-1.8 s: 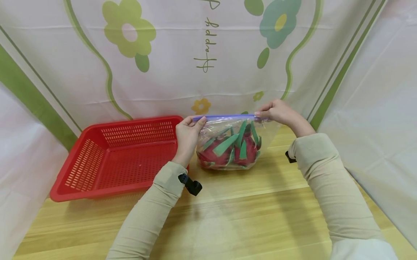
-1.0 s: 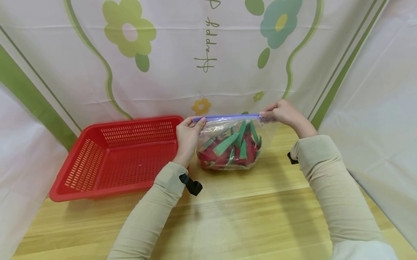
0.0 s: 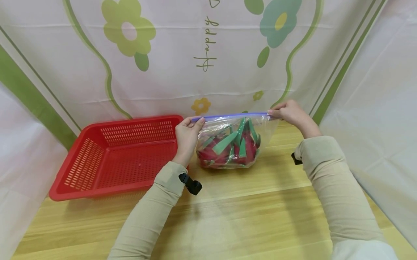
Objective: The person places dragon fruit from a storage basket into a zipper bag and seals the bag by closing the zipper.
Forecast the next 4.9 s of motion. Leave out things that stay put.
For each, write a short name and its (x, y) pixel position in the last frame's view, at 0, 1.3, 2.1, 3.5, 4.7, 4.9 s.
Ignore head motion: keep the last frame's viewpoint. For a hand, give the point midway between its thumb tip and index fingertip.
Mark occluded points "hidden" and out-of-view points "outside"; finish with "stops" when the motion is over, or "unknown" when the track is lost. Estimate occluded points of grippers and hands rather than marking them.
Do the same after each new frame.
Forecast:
zipper bag of dragon fruit: (229, 142) (230, 144) (233, 146) (235, 147) (228, 150) (227, 150)
left hand: (203, 118) (206, 127) (208, 139) stops
right hand: (270, 111) (266, 127) (257, 138) (257, 141) (247, 139) (247, 140)

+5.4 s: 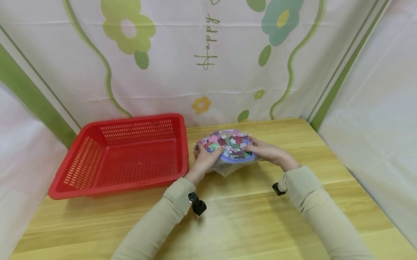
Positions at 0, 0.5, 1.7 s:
zipper bag of dragon fruit: (227, 150) (231, 147) (236, 141)
left hand: (209, 146) (214, 145) (222, 141)
right hand: (244, 141) (247, 140) (257, 139)

